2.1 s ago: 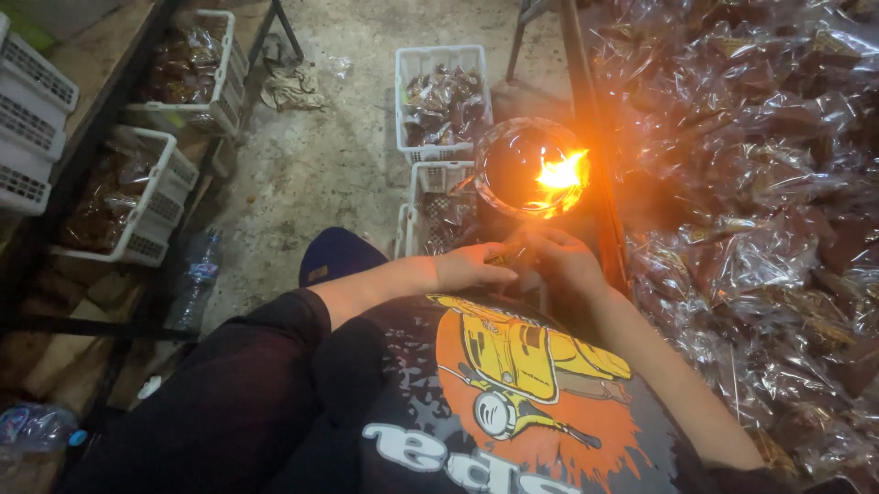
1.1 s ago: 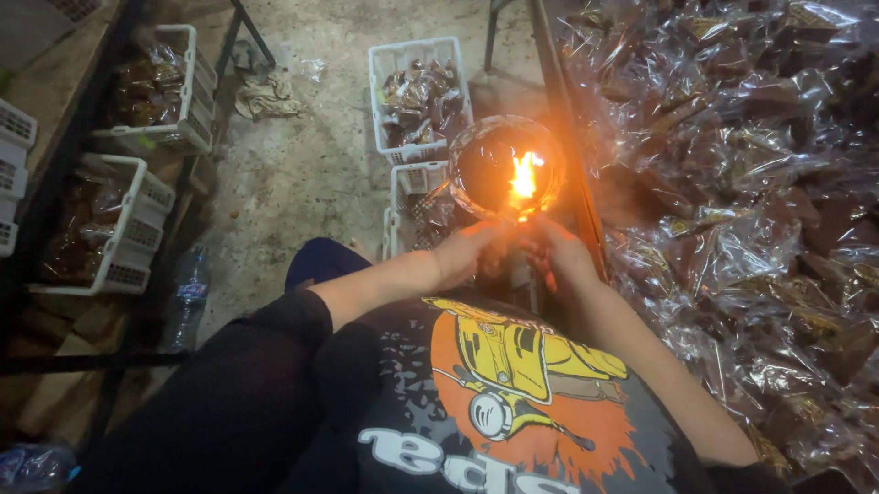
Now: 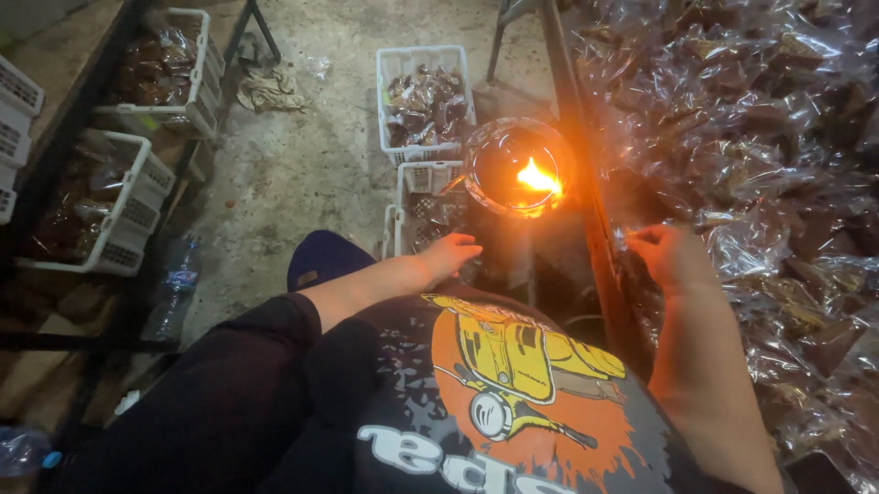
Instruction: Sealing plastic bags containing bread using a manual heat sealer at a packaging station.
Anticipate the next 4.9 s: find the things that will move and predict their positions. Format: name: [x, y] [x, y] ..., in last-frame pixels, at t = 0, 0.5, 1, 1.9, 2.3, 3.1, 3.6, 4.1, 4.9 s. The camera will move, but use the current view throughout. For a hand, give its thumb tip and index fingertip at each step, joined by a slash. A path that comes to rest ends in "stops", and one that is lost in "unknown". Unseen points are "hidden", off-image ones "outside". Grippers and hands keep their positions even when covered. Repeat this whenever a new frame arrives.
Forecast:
clear plastic bag of brown bread: [632, 250] [507, 238] [500, 244] [502, 240] [511, 255] [511, 247] [522, 225] [524, 245] hidden
left hand: [482, 249]/[471, 241] [469, 204]/[506, 238] [488, 240]/[486, 209] [486, 238]/[489, 207] [488, 246]/[484, 241] [517, 276]/[503, 247] [516, 224]/[514, 239] [519, 250]/[516, 248] [486, 243]/[477, 236]
right hand: [627, 244]/[633, 244] [541, 244]/[537, 229] [527, 237]/[532, 236] [512, 241]/[515, 239] [525, 235]/[532, 218] [544, 201]/[532, 214] [575, 209]/[561, 208] [532, 219]/[527, 227] [625, 239]/[624, 226]

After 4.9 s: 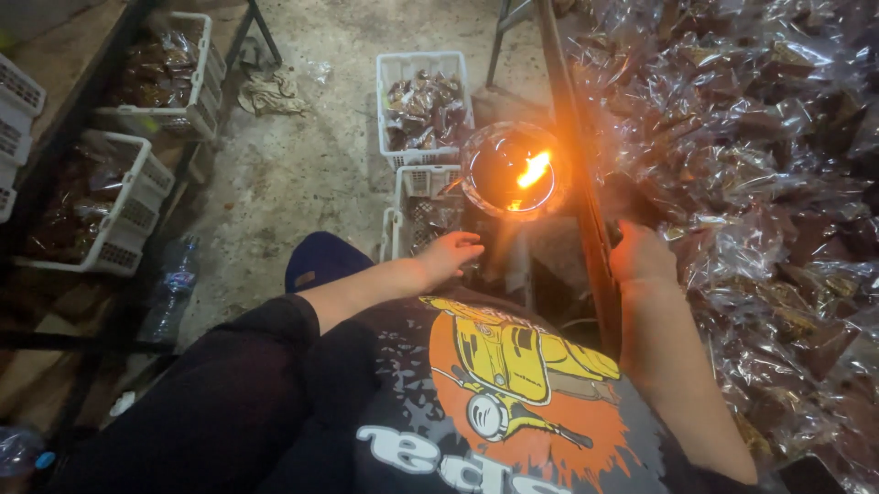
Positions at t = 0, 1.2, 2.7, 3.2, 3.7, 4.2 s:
left hand: [484, 246]/[474, 238] [489, 241]/[491, 222] [485, 240]/[484, 235] [485, 241]/[478, 245] [513, 289]/[503, 257] [523, 250]/[517, 258]
right hand: [621, 242]/[620, 229] [525, 231]/[535, 214] [489, 259]/[499, 260] [530, 236]/[537, 237] [527, 229]/[528, 235] [594, 213]/[586, 209]

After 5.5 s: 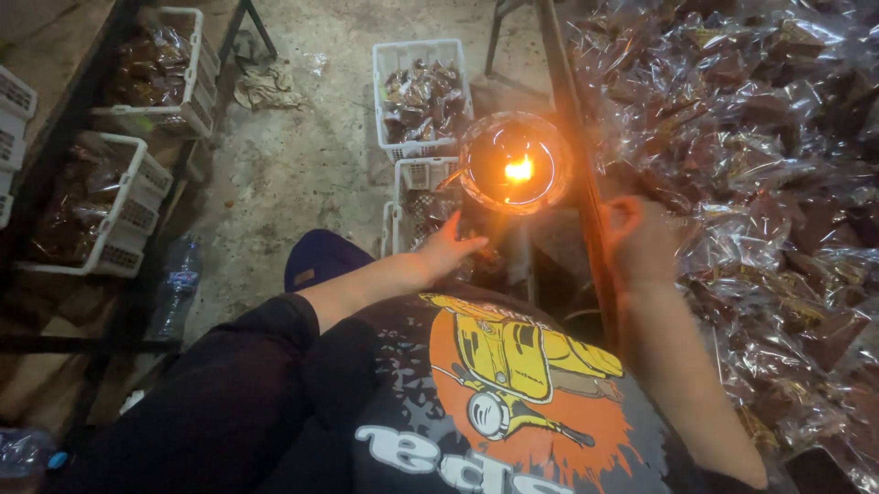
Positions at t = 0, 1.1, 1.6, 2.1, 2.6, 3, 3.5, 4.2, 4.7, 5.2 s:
clear plastic bag of brown bread: hidden [509, 251] [495, 240] [513, 253] [518, 227] [522, 230] [503, 236] [468, 251] hidden hidden
clear plastic bag of brown bread: hidden hidden hidden hidden hidden hidden hidden hidden [687, 189] [510, 244]
left hand: [493, 239]/[464, 214] [498, 241]/[495, 237] [488, 223]/[480, 215] [522, 279]/[510, 250] [509, 221]/[515, 228] [521, 227]/[520, 237] [502, 238]/[497, 207] [481, 236]/[462, 221] [502, 264]/[501, 231] [496, 247]/[490, 230]
right hand: [595, 215]/[608, 209] [523, 227]/[535, 214] [523, 230]/[531, 236] [521, 219]/[523, 224] [581, 205]/[577, 204] [564, 204]/[554, 206] [520, 240]/[518, 243] [614, 226]/[633, 215] [661, 201]/[690, 187] [539, 253]/[543, 241]

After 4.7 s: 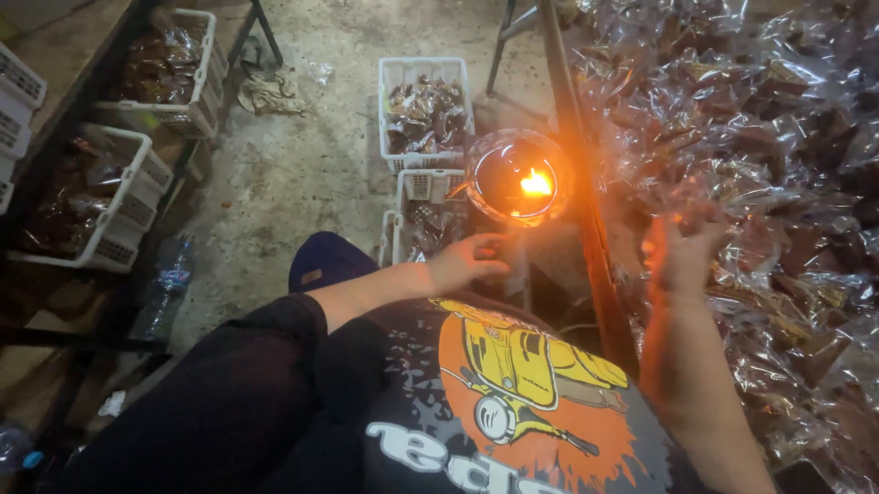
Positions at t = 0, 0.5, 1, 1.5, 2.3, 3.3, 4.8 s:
clear plastic bag of brown bread: [684, 206] [514, 252] [506, 256] [513, 250] [523, 229] hidden hidden
left hand: [507, 270]/[505, 239] [501, 254]/[494, 238] [501, 242]/[495, 238] [516, 282]/[506, 254] [516, 212]/[517, 228] [484, 252]/[459, 233] [494, 239]/[490, 221]
right hand: [660, 216]/[687, 205] [543, 261]/[547, 250] [515, 252]/[527, 254] [563, 215]/[554, 225] [573, 218]/[562, 219] [614, 223]/[625, 224] [518, 239]/[523, 247]

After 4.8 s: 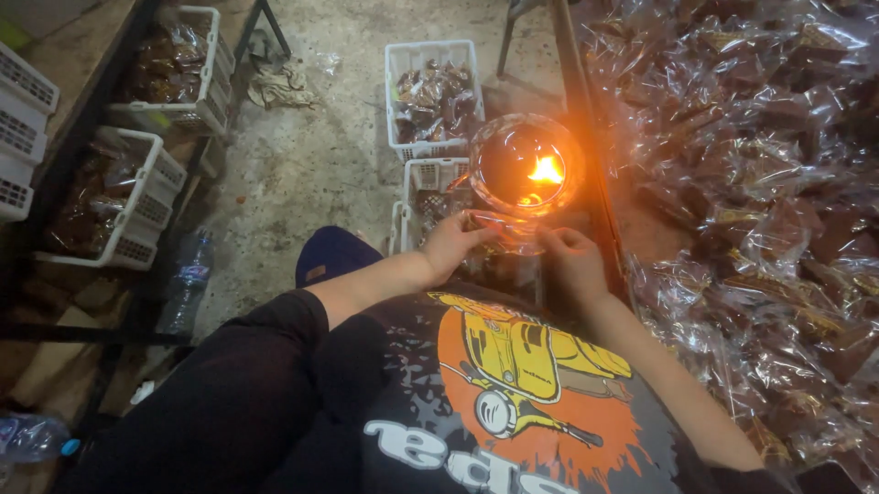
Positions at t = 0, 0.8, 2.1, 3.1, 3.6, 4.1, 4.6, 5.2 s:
clear plastic bag of brown bread: [511, 237] [518, 251] [517, 255] [524, 239] [502, 256] hidden hidden hidden
clear plastic bag of brown bread: hidden hidden hidden [732, 226] [732, 226] [721, 221] [652, 207] [507, 237]
left hand: [499, 232]/[495, 214] [499, 237]/[495, 234] [525, 278]/[525, 259] [520, 253]/[515, 228] [504, 242]/[495, 232] [490, 253]/[485, 244] [496, 238]/[497, 218] [495, 235]/[485, 217]
right hand: [522, 233]/[528, 241] [528, 236]/[561, 199] [531, 238]/[538, 224] [547, 216]/[543, 226] [550, 213]/[554, 222] [710, 230]/[761, 216] [673, 200]/[688, 181] [519, 241]/[528, 241]

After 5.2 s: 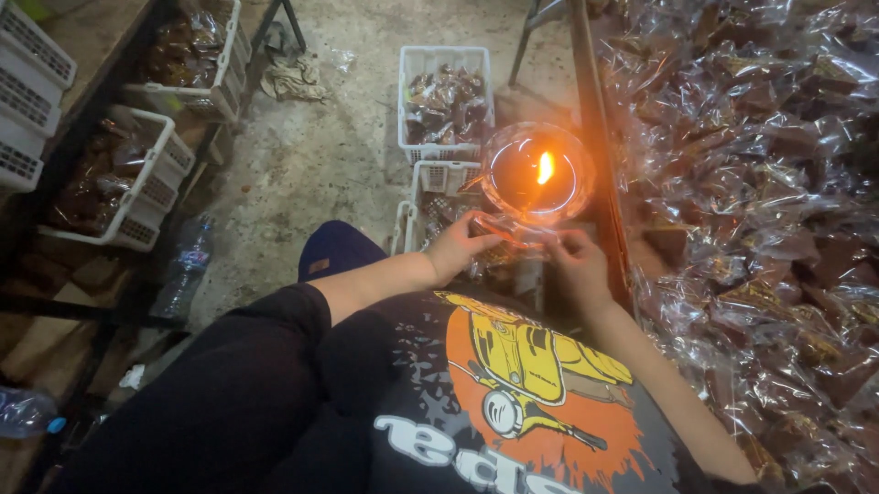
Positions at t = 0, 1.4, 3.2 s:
clear plastic bag of brown bread: [516, 240] [527, 248] [507, 259]
left hand: [502, 237]/[494, 220] [523, 276]/[513, 250] [513, 244]/[500, 223]
right hand: [527, 245]/[535, 245] [564, 222]/[558, 229] [609, 228]/[592, 226]

